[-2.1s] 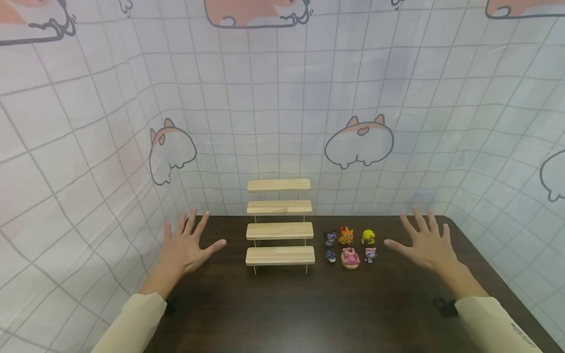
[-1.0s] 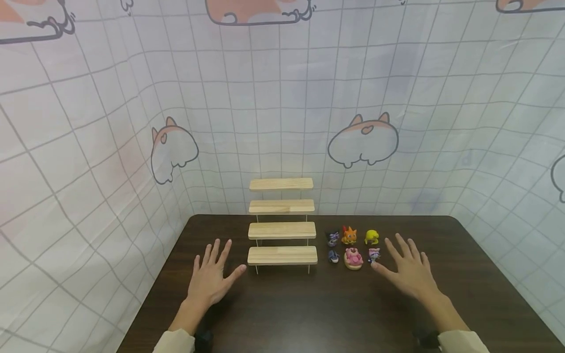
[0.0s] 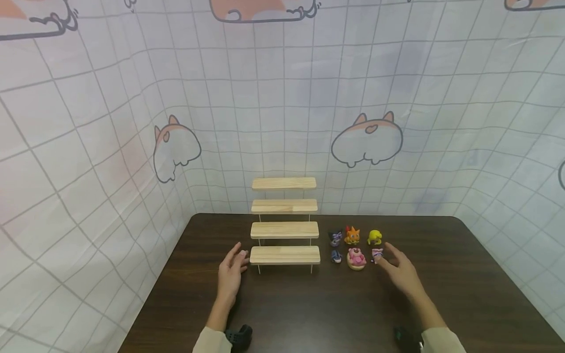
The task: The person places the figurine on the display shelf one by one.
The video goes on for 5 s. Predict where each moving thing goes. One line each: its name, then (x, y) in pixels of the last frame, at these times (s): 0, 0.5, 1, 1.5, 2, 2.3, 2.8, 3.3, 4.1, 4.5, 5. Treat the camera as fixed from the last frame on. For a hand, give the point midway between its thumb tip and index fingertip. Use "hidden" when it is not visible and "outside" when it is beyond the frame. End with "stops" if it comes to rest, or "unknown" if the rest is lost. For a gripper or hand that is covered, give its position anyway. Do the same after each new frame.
small purple and white figurine with pink bow: (377, 255) (377, 255) (377, 256) (376, 256) (376, 256) (377, 255) (378, 253) (374, 250) (356, 244) (337, 242) (315, 242)
left hand: (242, 243) (249, 247) stops
right hand: (376, 246) (376, 246) (373, 248) (373, 249) (374, 249) (374, 249) (375, 246) (371, 242) (354, 237) (335, 237) (314, 236)

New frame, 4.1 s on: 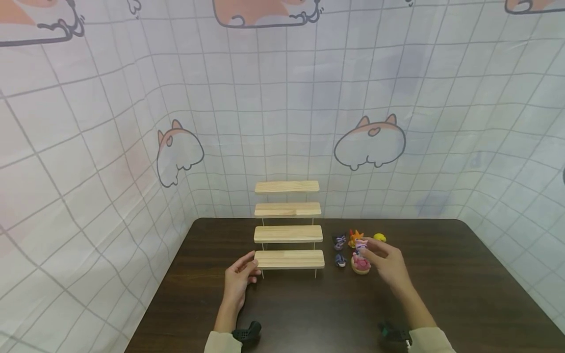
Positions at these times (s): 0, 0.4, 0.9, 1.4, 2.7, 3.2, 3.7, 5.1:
small purple and white figurine with pink bow: (361, 247) (341, 246) (320, 246) (299, 240) (267, 227) stops
right hand: (359, 241) (339, 241) (318, 239) (296, 234) (267, 220) (266, 220) (265, 221) (270, 221)

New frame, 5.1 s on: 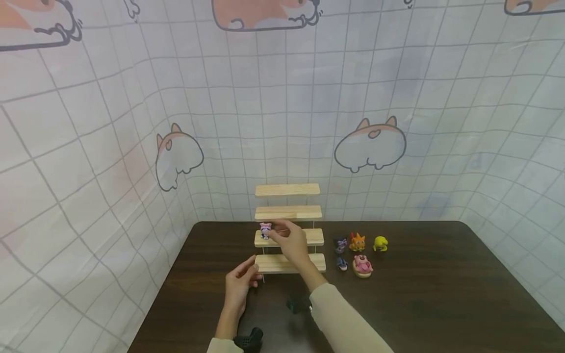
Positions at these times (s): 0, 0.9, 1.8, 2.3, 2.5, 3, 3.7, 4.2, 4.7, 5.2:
right hand: (270, 224) (329, 245) (360, 241) (363, 248) (361, 252) (359, 257) (357, 258) (356, 258) (357, 253) (356, 248)

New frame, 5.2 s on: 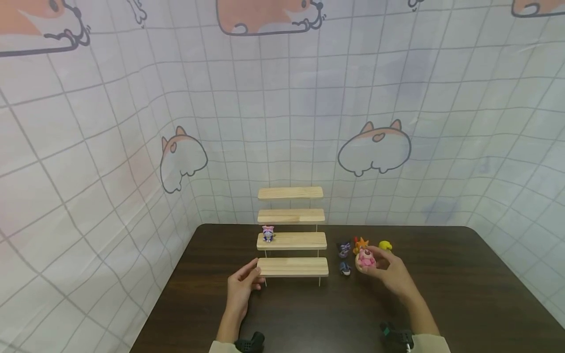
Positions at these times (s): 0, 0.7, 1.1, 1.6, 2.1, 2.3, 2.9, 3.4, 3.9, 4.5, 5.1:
pink bear figurine on round base: (365, 260) (365, 253) (362, 253) (346, 254) (329, 258) (322, 260) (307, 252) (296, 241) (296, 238) stops
right hand: (360, 252) (360, 247) (357, 246) (341, 248) (325, 253) (318, 254) (303, 246) (293, 235) stops

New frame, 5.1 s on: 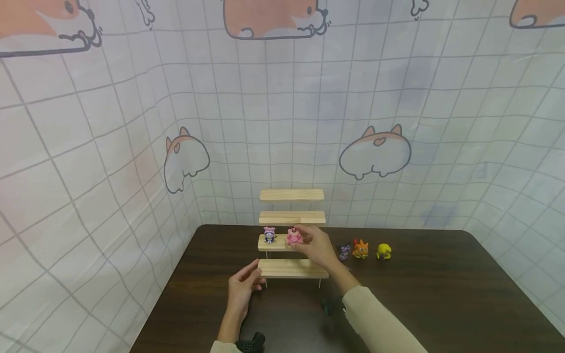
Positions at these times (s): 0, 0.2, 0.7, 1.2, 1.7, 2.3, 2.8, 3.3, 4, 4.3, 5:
right hand: (292, 233) (293, 232) (293, 232) (292, 232) (296, 232) (326, 249) (343, 248) (344, 257) (342, 263) stops

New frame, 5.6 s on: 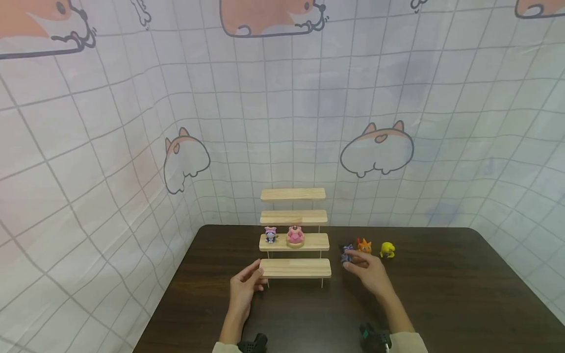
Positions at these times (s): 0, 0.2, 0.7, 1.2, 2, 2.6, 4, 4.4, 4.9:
small dark blue figurine: (346, 259) (345, 257) (342, 254) (335, 251) (329, 244) (321, 235) stops
right hand: (342, 254) (341, 252) (338, 249) (332, 246) (327, 239) (318, 231) stops

